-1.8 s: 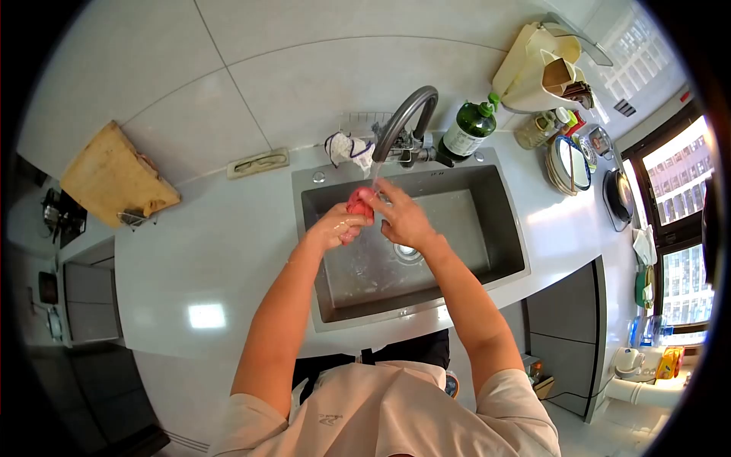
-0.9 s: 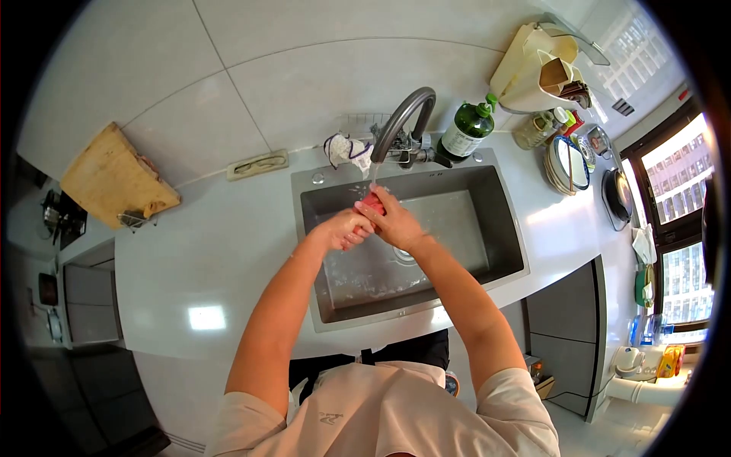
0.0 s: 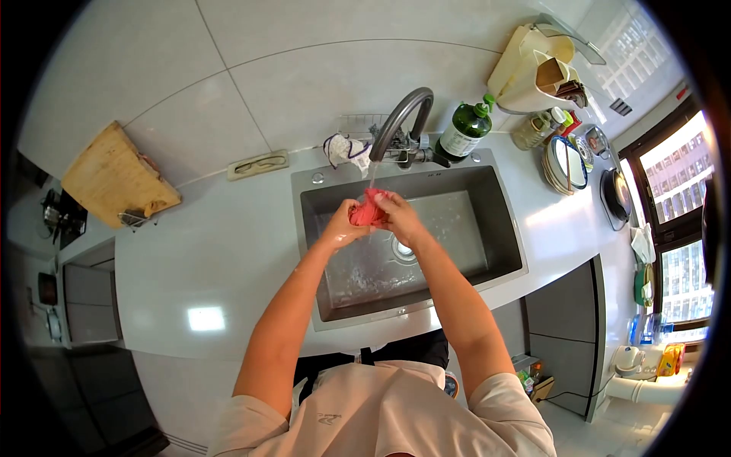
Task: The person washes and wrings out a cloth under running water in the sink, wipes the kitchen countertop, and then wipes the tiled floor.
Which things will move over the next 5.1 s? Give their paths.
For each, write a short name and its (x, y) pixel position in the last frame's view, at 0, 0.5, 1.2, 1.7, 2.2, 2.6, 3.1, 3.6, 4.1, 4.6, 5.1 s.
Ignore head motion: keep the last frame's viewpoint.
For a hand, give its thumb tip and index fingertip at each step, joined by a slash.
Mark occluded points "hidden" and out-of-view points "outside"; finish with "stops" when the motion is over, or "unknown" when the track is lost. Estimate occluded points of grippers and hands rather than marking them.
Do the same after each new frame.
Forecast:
red cloth: (367, 211) (365, 202) (383, 198) (378, 205) (362, 210) (365, 204) (371, 201) (375, 228) (366, 215) (369, 196) (360, 206)
left hand: (374, 226)/(364, 210) (335, 193)/(350, 193) (366, 219)/(372, 208) (374, 204)/(376, 196) (363, 201)/(360, 178) (356, 209)/(341, 187) (344, 196)/(349, 196) (366, 186)/(378, 190) (357, 185)/(364, 194) (333, 182)/(336, 186) (339, 175)/(360, 182)
right hand: (375, 200)/(375, 194) (392, 190)/(389, 189) (401, 174)/(392, 165) (400, 171)/(393, 164) (380, 205)/(376, 189) (398, 201)/(392, 188) (405, 175)/(398, 176) (377, 175)/(379, 188) (374, 190)/(377, 196) (390, 179)/(388, 179) (393, 192)/(385, 195)

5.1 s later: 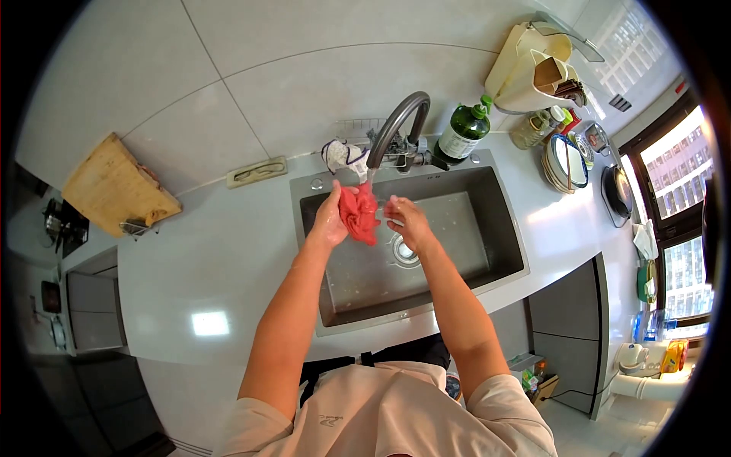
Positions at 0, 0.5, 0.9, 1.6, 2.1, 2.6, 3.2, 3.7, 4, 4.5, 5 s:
left hand: (337, 182)/(359, 188) (350, 201)/(353, 201) (335, 191)/(355, 194) (345, 190)/(352, 194) (344, 204)/(345, 199) (342, 195)/(354, 197) (339, 188)/(355, 194) (352, 190)/(357, 204) (335, 184)/(343, 194) (364, 219)/(361, 220) (367, 213)/(368, 209)
right hand: (392, 197)/(384, 200) (386, 185)/(378, 183) (351, 219)/(352, 220) (359, 199)/(364, 198) (371, 207)/(369, 192) (380, 188)/(378, 179) (341, 217)/(346, 212) (363, 208)/(366, 209) (379, 191)/(377, 190) (385, 189)/(390, 179) (386, 214)/(375, 184)

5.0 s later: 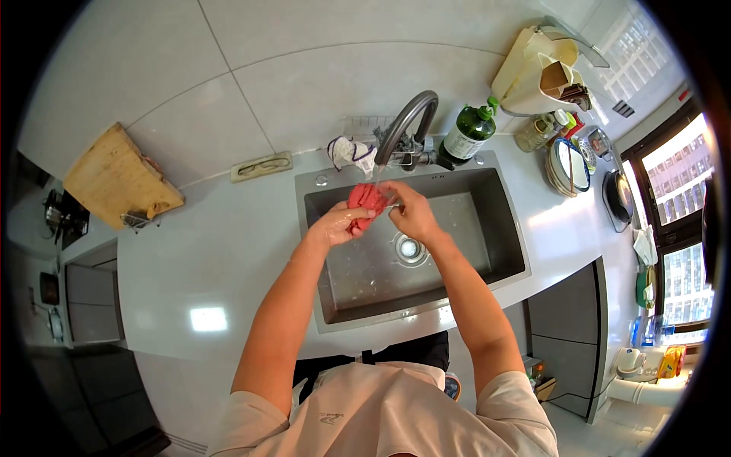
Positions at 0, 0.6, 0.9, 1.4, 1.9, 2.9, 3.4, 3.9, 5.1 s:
red cloth: (364, 206) (376, 208) (373, 214) (375, 211) (379, 221) (383, 202) (371, 209) (379, 208) (363, 209)
left hand: (372, 210)/(373, 206) (373, 219)/(368, 208) (378, 231)/(374, 232) (366, 220)/(362, 210) (383, 242)/(370, 241) (375, 213)/(372, 198) (353, 188)/(359, 185) (368, 191)/(371, 183) (351, 178)/(361, 185)
right hand: (392, 211)/(382, 181) (384, 219)/(381, 203) (382, 215)/(372, 199) (381, 224)/(379, 214) (387, 220)/(383, 207) (391, 193)/(397, 179) (384, 202)/(383, 190) (390, 189)/(387, 191) (370, 201)/(366, 209)

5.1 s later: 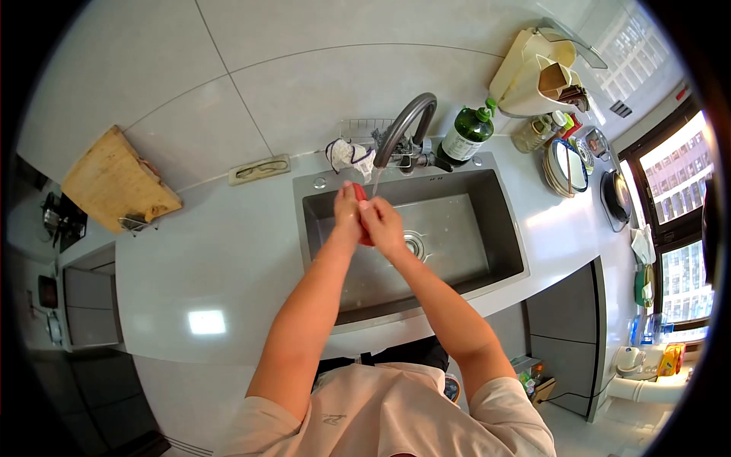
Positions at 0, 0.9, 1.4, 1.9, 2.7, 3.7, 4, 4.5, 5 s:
red cloth: (362, 211) (379, 208) (368, 210) (363, 213) (370, 213) (366, 215) (371, 219) (371, 210) (372, 220)
left hand: (350, 180)/(359, 187) (360, 195)/(368, 205) (360, 195)/(367, 186) (353, 188)/(360, 189) (349, 195)/(352, 198) (370, 203)/(374, 213) (381, 226)/(386, 215) (364, 222)/(357, 217) (360, 229)/(360, 225)
right hand: (369, 204)/(365, 211) (388, 179)/(376, 194) (395, 200)/(381, 212) (356, 214)/(358, 206) (382, 204)/(383, 188) (384, 200)/(375, 197) (390, 228)/(370, 205) (381, 222)/(372, 199) (381, 224)/(378, 212)

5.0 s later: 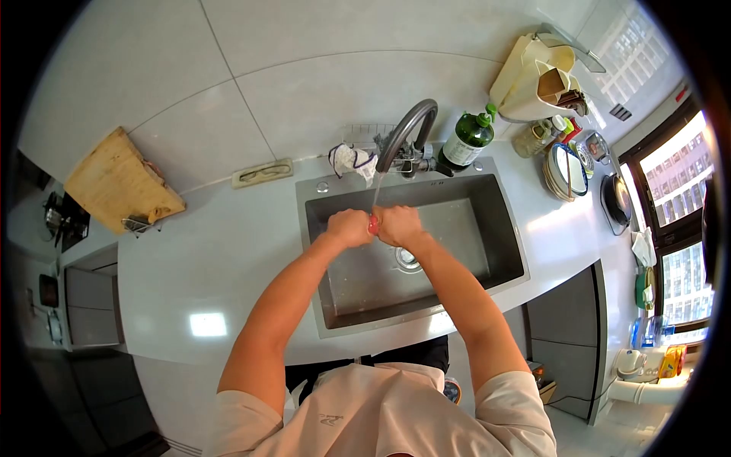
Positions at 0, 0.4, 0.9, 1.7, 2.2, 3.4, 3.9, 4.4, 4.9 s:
red cloth: (373, 224) (376, 211) (379, 222) (373, 223) (377, 232) (373, 219) (300, 269) (264, 280) (261, 280)
left hand: (362, 233)/(362, 229) (366, 223)/(360, 222) (375, 234)/(370, 231) (379, 246)/(375, 229) (387, 240)/(384, 238) (362, 225)/(359, 220) (283, 275)/(290, 274) (245, 295)/(239, 282) (363, 240)/(368, 222)
right hand: (383, 228)/(380, 216) (380, 226)/(375, 198) (387, 225)/(386, 214) (381, 224)/(379, 214) (388, 232)/(388, 221) (381, 227)/(377, 213) (300, 265)/(301, 247) (271, 274)/(270, 259) (387, 228)/(389, 214)

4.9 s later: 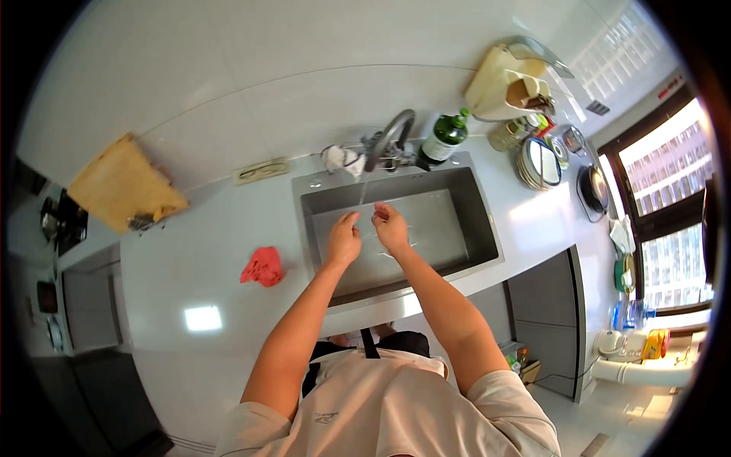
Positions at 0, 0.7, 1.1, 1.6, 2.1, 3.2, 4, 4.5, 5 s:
red cloth: (263, 266) (263, 266) (263, 266) (263, 266) (264, 265) (252, 280) (222, 288) (236, 291) (238, 290)
left hand: (354, 228)/(357, 213) (404, 187)/(397, 165) (402, 187)/(396, 165) (378, 234)/(374, 210) (257, 275)/(252, 262) (244, 295)/(247, 286) (192, 303)/(195, 296) (213, 326)/(213, 317) (210, 311)/(203, 297)
right hand: (374, 217)/(375, 205) (426, 179)/(435, 164) (424, 181)/(433, 163) (406, 217)/(415, 196) (303, 271)/(299, 261) (227, 265)/(229, 268) (217, 264)/(220, 268) (253, 310)/(255, 308) (254, 291)/(245, 282)

